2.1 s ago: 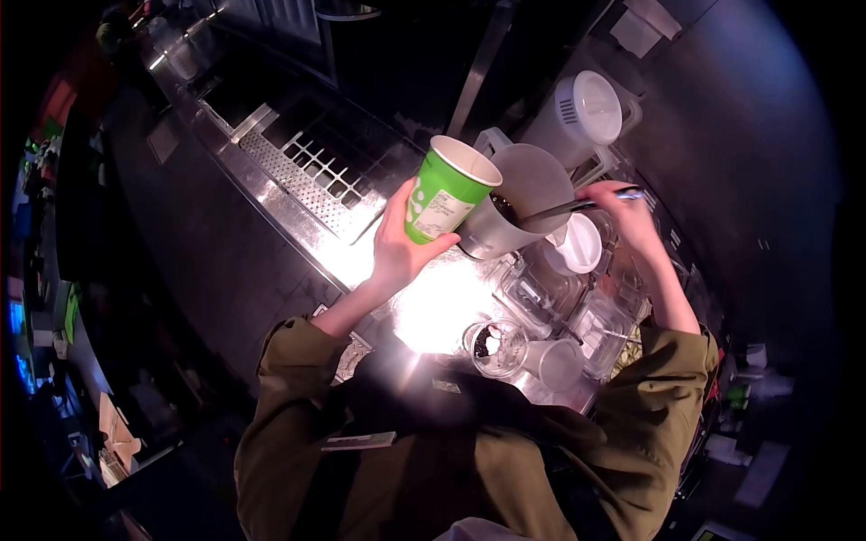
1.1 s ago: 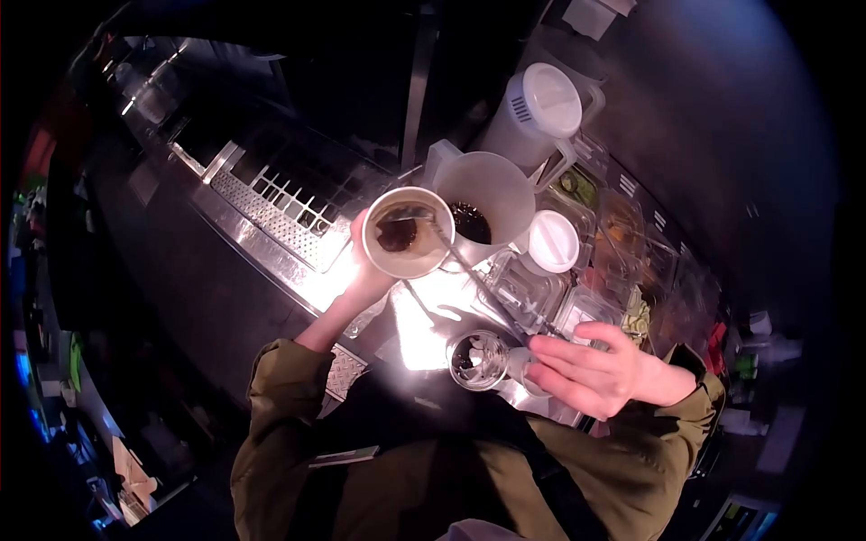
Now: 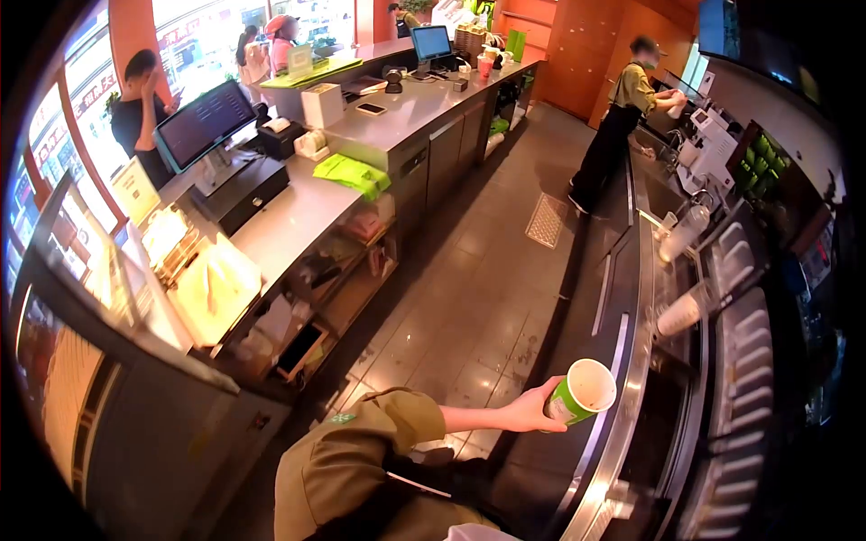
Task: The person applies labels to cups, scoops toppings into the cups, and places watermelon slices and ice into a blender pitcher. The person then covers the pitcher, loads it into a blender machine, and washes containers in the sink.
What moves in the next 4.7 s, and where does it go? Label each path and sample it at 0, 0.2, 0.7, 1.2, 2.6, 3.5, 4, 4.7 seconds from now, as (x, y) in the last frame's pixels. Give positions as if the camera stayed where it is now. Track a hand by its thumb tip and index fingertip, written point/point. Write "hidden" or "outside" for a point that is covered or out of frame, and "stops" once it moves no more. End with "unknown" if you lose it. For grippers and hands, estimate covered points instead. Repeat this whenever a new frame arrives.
green paper cup: (579, 394) (608, 281) (638, 150) (653, 152) hidden hidden hidden hidden
left hand: (568, 406)/(573, 359) (602, 305)/(599, 272) (638, 162)/(633, 147) (655, 160)/(651, 151) (463, 519)/(455, 538) unknown
right hand: (621, 530)/(633, 521) (641, 406)/(647, 397) (642, 254)/(642, 258) (637, 192)/(635, 198) (374, 405)/(371, 403) unknown

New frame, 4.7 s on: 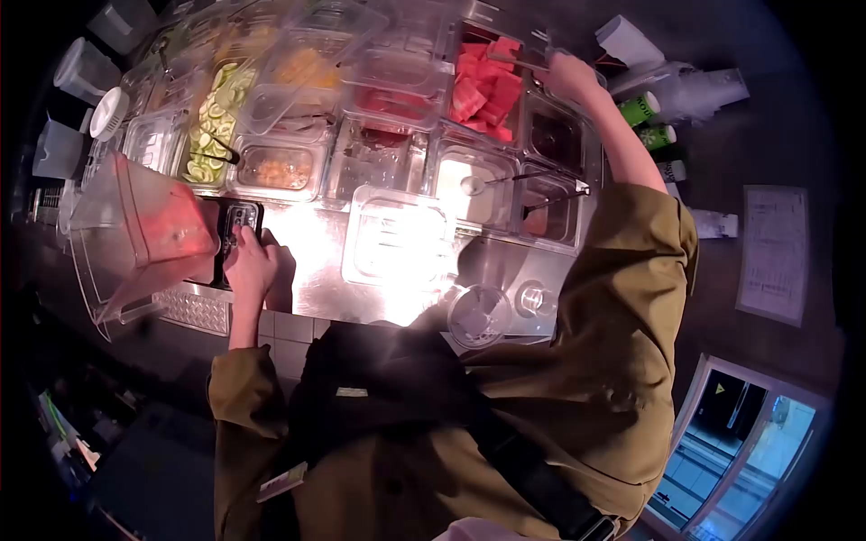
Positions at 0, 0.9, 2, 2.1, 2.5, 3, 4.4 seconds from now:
metal tongs: (525, 62) hidden (504, 85) (504, 85) (520, 45) (95, 248) (523, 104)
watermelon slice: hidden hidden (494, 71) (493, 70) (483, 8) (85, 261) hidden
left hand: (265, 247)/(247, 233) (209, 387)/(183, 372) (33, 303)/(26, 287) (34, 292)/(27, 276) (29, 257)/(39, 224) unknown
right hand: (538, 71)/(549, 72) (491, 110)/(494, 114) (514, 101)/(519, 107) (515, 104)/(514, 110) (539, 83)/(527, 82) (107, 239)/(118, 206) (539, 119)/(539, 123)

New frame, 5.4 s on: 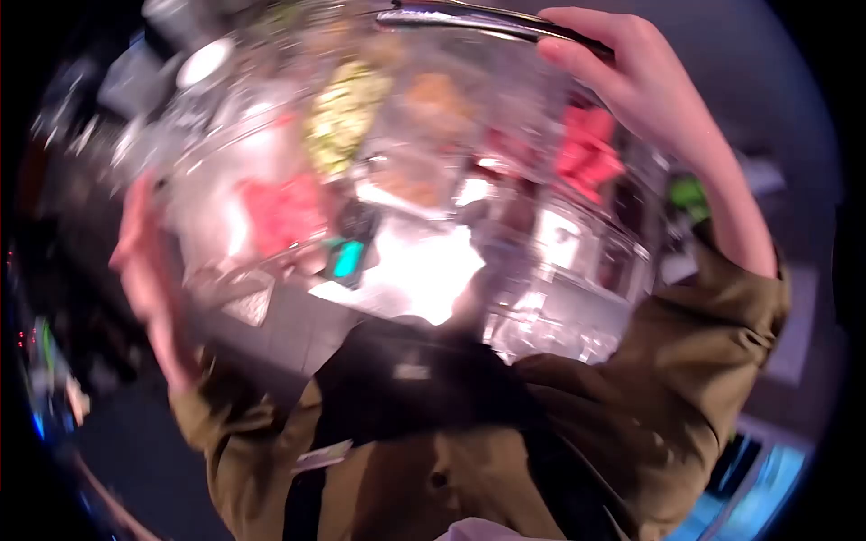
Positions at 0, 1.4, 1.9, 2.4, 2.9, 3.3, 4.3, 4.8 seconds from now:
metal tongs: (480, 20) (636, 136) (345, 93) (638, 197) (717, 255) (265, 175) (277, 198) (256, 182)
translucent printed plastic cup: (141, 146) (141, 146) hidden hidden hidden (148, 156) (149, 113) (161, 94)
left hand: (117, 247)/(138, 187) (464, 277)/(480, 261) (435, 302)/(440, 286) (517, 355)/(527, 347) (251, 488)/(238, 483) (184, 169)/(159, 185) (203, 127)/(188, 119) (200, 124)/(213, 102)
right hand: (557, 50)/(563, 42) (653, 149)/(655, 146) (460, 92)/(412, 61) (747, 311)/(761, 279) (722, 292)/(728, 264) (321, 188)/(292, 150) (300, 220)/(305, 200) (281, 177)/(286, 164)

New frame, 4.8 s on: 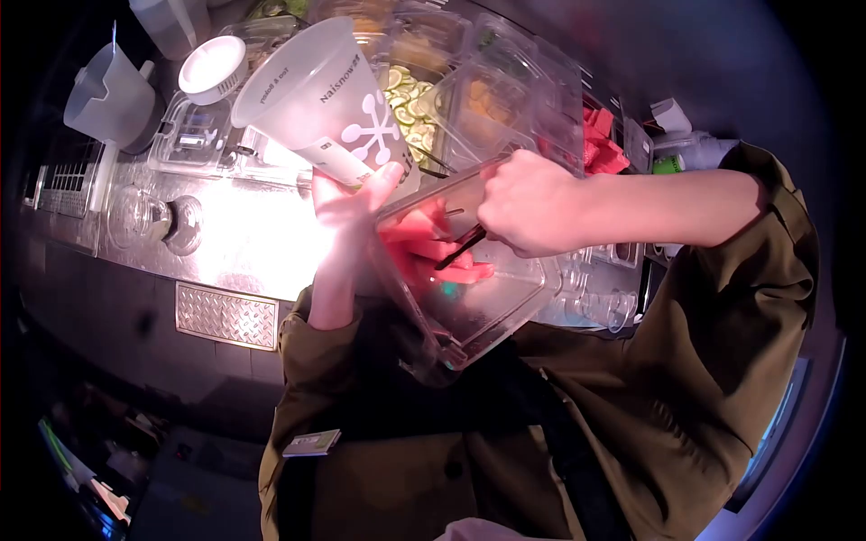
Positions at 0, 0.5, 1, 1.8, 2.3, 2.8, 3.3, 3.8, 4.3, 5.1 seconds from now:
clear blender pitcher: (460, 264) (460, 264) (460, 264) (460, 264) (453, 264) (127, 431) hidden hidden hidden hidden
metal tongs: (463, 237) (471, 225) (503, 145) hidden hidden hidden hidden hidden hidden hidden
translucent printed plastic cup: (325, 108) (323, 115) (365, 162) (258, 214) (269, 206) (269, 206) (269, 206) hidden hidden hidden
metal ice scoop: hidden hidden hidden hidden hidden hidden hidden (39, 188) hidden (80, 193)
small watermelon piece: hidden (436, 257) (370, 161) (253, 228) (277, 210) (277, 210) (277, 210) hidden hidden hidden
left hand: (396, 167)/(372, 129) (384, 172)/(352, 136) (372, 182)/(308, 104) (323, 195)/(286, 183) (425, 369)/(406, 349) (162, 494)/(155, 492) unknown
right hand: (513, 236)/(519, 222) (526, 267)/(524, 253) (623, 167)/(623, 123) (604, 135)/(613, 128) (525, 248)/(523, 237) (124, 453)/(131, 428) unknown

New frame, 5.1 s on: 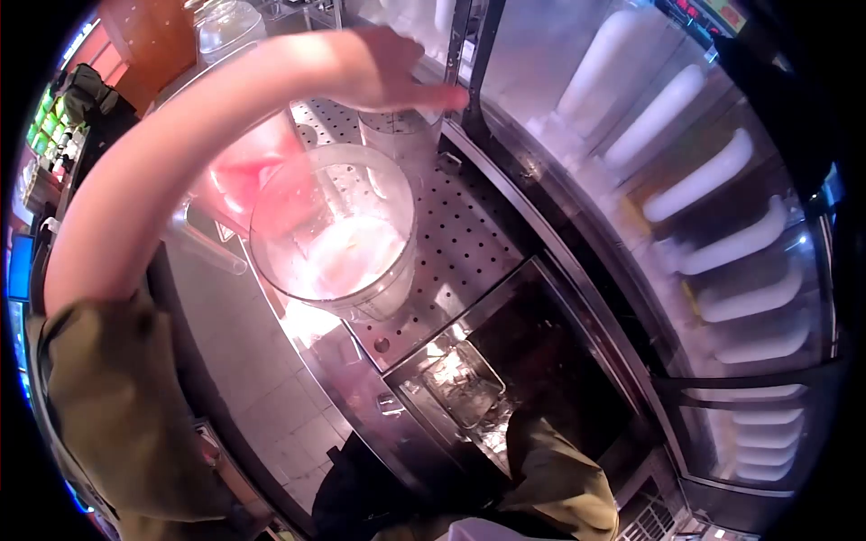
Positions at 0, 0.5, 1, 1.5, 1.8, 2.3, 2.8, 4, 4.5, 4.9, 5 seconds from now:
metal ice scoop: (467, 385) (469, 383) (582, 336) (515, 120) (547, 58) (539, 378) (477, 369) (567, 478) (497, 394) hidden hidden
clear measuring cup: (392, 128) (417, 115) (432, 125) (441, 123) (440, 136) (441, 64) (116, 131) (419, 443) (176, 226) (196, 170) (198, 174)
left hand: (445, 98)/(398, 72) (439, 147)/(452, 83) (425, 164)/(450, 75) (443, 147)/(468, 36) (437, 149)/(449, 44) outside unknown
right hand: (539, 433)/(538, 440) (522, 375)/(521, 380) (610, 360)/(601, 370) (592, 117)/(598, 144) (624, 61)/(637, 86) (555, 398)/(571, 398) (544, 461)/(549, 459) (647, 481)/(633, 468) (538, 403)/(543, 401) (358, 408)/(385, 409) (174, 321)/(214, 292)

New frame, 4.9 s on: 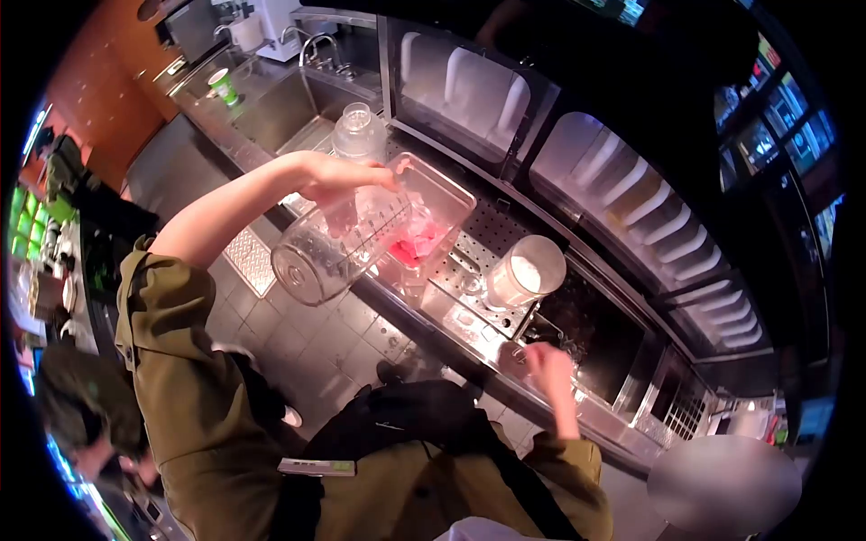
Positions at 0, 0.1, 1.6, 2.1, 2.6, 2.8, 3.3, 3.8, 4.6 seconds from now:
clear blender pitcher: (421, 216) (421, 216) (217, 214) (181, 117) (211, 97) (207, 82) stops
clear measuring cup: (338, 243) (340, 247) (366, 172) (366, 172) hidden hidden hidden hidden hidden
black square pitcher lid: hidden hidden hidden hidden (241, 93) (244, 96) (216, 58) (215, 58) (191, 61)
left hand: (396, 190)/(384, 166) (381, 184)/(377, 162) (183, 236)/(184, 232) (175, 118)/(178, 117) (231, 101)/(232, 102) (234, 103)/(236, 103) (215, 54)/(217, 56) (216, 55)/(218, 58) (179, 72)/(182, 65)
right hand: (523, 349)/(532, 347) (428, 342)/(452, 314) (220, 232)/(223, 231) (183, 125)/(185, 123) (193, 108)/(198, 109) (183, 104)/(186, 105) (245, 46)/(252, 43) (235, 51)/(240, 53) (187, 71)/(190, 69)

